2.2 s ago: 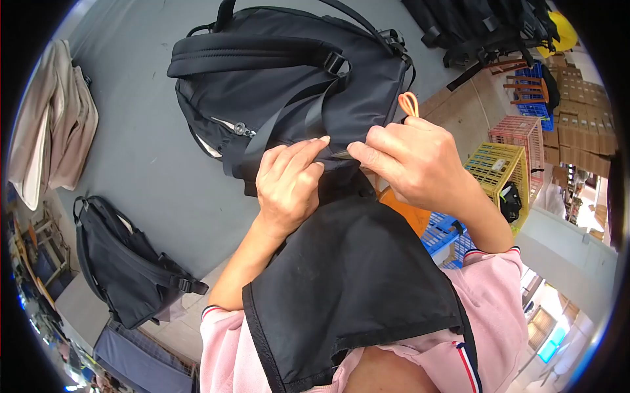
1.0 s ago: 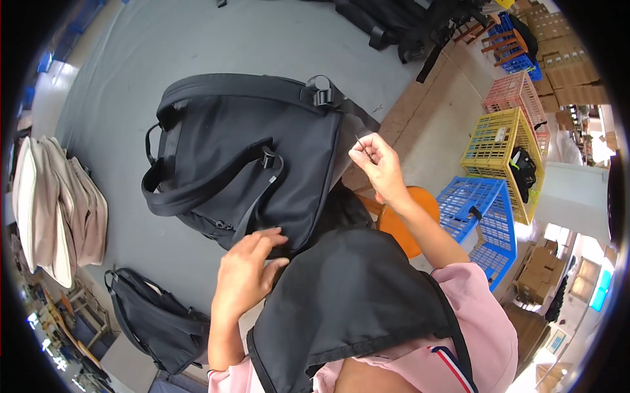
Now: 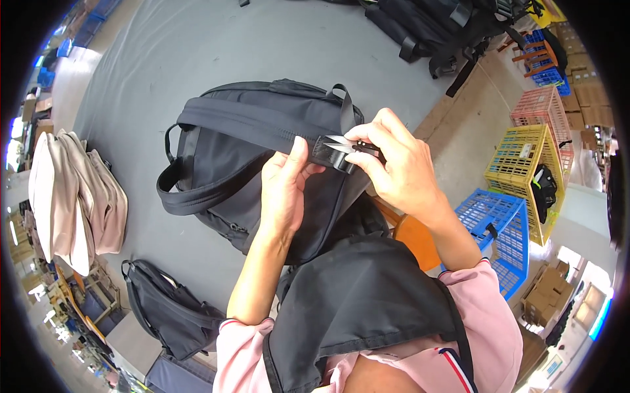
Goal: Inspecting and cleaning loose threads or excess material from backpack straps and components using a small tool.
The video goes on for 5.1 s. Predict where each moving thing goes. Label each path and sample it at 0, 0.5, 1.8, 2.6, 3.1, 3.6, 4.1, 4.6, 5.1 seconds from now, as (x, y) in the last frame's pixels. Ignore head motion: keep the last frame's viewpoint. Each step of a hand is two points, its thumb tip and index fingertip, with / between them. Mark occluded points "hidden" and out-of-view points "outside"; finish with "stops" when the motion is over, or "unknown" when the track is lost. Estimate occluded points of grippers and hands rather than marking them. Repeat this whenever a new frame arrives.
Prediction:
black backpack: (264, 167) (263, 171) (260, 176) (256, 180) (255, 193) (253, 204) (250, 203) (250, 202) (256, 201)
thread snips with orange loop: (354, 146) (351, 171) (354, 183) (350, 191) (306, 178) (294, 160) (329, 205) (327, 202) (331, 195)
left hand: (296, 137)/(315, 143) (295, 154)/(319, 162) (300, 163)/(320, 168) (295, 172)/(312, 174) (293, 207)/(322, 207) (308, 240)/(295, 235) (294, 233)/(289, 205) (297, 233)/(291, 205) (298, 228)/(288, 198)
right hand: (355, 157)/(356, 140) (351, 179)/(355, 160) (352, 185)/(355, 171) (346, 193)/(349, 180) (282, 185)/(277, 161) (279, 176)/(268, 172) (325, 208)/(326, 192) (320, 209)/(322, 199) (326, 203)/(328, 194)

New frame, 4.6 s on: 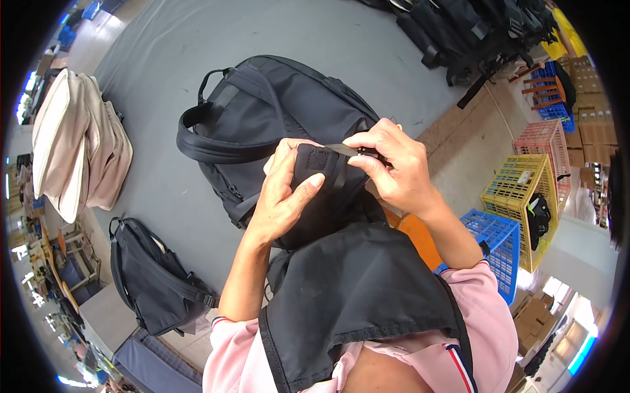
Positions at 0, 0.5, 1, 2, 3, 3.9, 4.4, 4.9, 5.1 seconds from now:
black backpack: (281, 144) (285, 145) (305, 152) (307, 151) (304, 150) (303, 146) (307, 150) (300, 153) (301, 152)
thread snips with orange loop: (358, 151) (359, 151) (344, 206) (410, 146) (410, 170) (401, 153) (406, 146) (382, 145) (380, 145)
left hand: (324, 178)/(319, 156) (324, 177)/(316, 151) (283, 105)/(250, 96) (373, 162)/(373, 157) (367, 157)/(369, 152) (369, 140)/(384, 144) (307, 91)/(277, 45) (356, 128)/(362, 118) (361, 125)/(362, 119)
right hand: (350, 159)/(354, 148) (353, 159)/(357, 149) (331, 216)/(338, 204) (396, 150)/(409, 137) (403, 173)/(409, 157) (396, 156)/(403, 144) (392, 143)/(396, 135) (364, 144)/(370, 143) (365, 149)/(370, 145)

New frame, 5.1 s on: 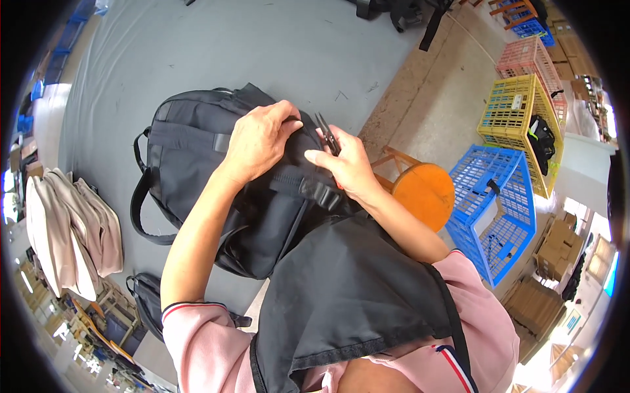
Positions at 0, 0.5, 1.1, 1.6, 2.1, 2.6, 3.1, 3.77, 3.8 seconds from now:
black backpack: (241, 182) (237, 191) (235, 192) (237, 191) (237, 191) (236, 191) (232, 190) (211, 194) (210, 194)
thread snips with orange loop: (328, 137) (356, 155) (345, 155) (338, 149) (333, 153) (327, 157) (333, 155) (298, 145) (292, 149)
left hand: (295, 125)/(293, 118) (298, 135)/(299, 139) (298, 139)/(295, 140) (296, 138)/(295, 143) (298, 139)/(297, 141) (296, 138)/(294, 138) (296, 136)/(295, 134) (261, 244)/(243, 212) (235, 237)/(210, 208)
right hand: (310, 149)/(317, 140) (347, 166)/(345, 142) (347, 161)/(338, 149) (343, 153)/(335, 144) (342, 154)/(329, 146) (342, 163)/(330, 152) (330, 164)/(324, 149) (290, 147)/(286, 136) (276, 154)/(276, 138)

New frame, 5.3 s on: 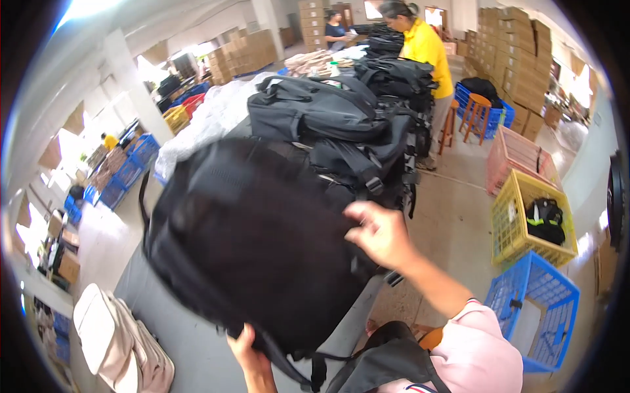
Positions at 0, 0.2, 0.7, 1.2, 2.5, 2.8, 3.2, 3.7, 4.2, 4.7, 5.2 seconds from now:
black backpack: (258, 246) (318, 124) (337, 137) (335, 130) (345, 105) stops
black backpack: hidden hidden hidden hidden outside outside (251, 373) (261, 365) (247, 357) (235, 351) (233, 350)
thread snips with orange loop: hidden hidden (399, 131) (404, 128) (287, 383) (280, 370) (266, 327) (251, 305) (231, 311) (225, 317) (227, 317)
left hand: (250, 325)/(239, 307) (286, 172)/(282, 160) (307, 134)/(308, 137) (310, 126)/(299, 140) outside outside (299, 366)/(285, 352) (241, 351)/(239, 349) (216, 321)/(217, 314) stops
right hand: (353, 235)/(350, 211) (453, 90)/(443, 78) (391, 131)/(387, 123) (399, 130)/(394, 121) (284, 387)/(283, 387) (273, 376)/(277, 379) (257, 329)/(256, 326) (245, 313)/(249, 314) (228, 316)/(230, 311) (227, 320)/(224, 316) (228, 320)/(224, 316)

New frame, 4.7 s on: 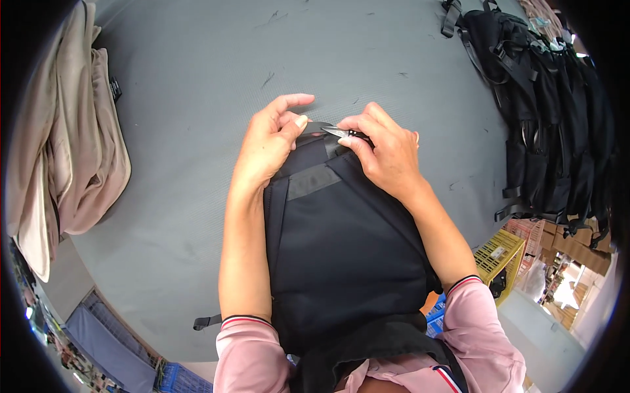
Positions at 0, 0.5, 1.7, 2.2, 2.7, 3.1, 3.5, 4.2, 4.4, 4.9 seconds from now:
black backpack: (343, 236) (340, 233) (339, 235) (348, 239) (352, 315) (358, 352) (361, 356) (364, 363) (364, 361) (346, 325)
thread snips with orange loop: (348, 133) (352, 135) (366, 140) (384, 146) (444, 262) (438, 353) (425, 369) (433, 365) (427, 365) (431, 265)
left hand: (307, 120)/(310, 100) (306, 119)/(309, 101) (298, 109)/(291, 114) (335, 131)/(309, 125) (370, 235)/(355, 245) (396, 328)/(393, 319) (400, 337)/(395, 318) (406, 346)/(396, 321) (405, 344)/(394, 320) (328, 367)/(340, 364)
right hand: (345, 141)/(348, 129) (348, 141)/(350, 130) (353, 146)/(362, 136) (372, 149)/(386, 142) (383, 290)/(390, 272) (425, 354)/(442, 350) (430, 367)/(437, 371) (434, 365)/(439, 369) (434, 364)/(437, 367) (405, 280)/(416, 256)

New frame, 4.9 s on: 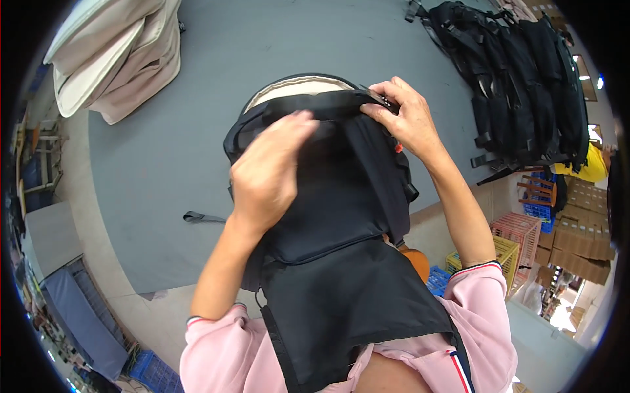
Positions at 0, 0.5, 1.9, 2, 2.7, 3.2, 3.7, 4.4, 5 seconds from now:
black backpack: (320, 177) (316, 166) (313, 152) (315, 142) (327, 143) (318, 139) (320, 138) (318, 141) (312, 149)
thread snips with orange loop: (382, 100) (357, 94) (322, 46) (321, 43) (323, 34) (313, 59) (311, 62) (320, 47) (291, 64)
left hand: (295, 135)/(305, 125) (281, 117)/(282, 121) (292, 116)/(277, 125) (292, 114)/(265, 105) (302, 72)/(298, 66) (296, 68)/(303, 67) (295, 68)/(303, 68) (278, 71)/(284, 49) (283, 72)/(284, 45)
right hand: (364, 109)/(371, 97) (358, 99)/(353, 81) (316, 61)/(316, 42) (315, 49)/(315, 36) (313, 40)/(322, 41) (318, 65)/(317, 51) (313, 68)/(314, 56) (309, 58)/(307, 48) (305, 63)/(304, 57)

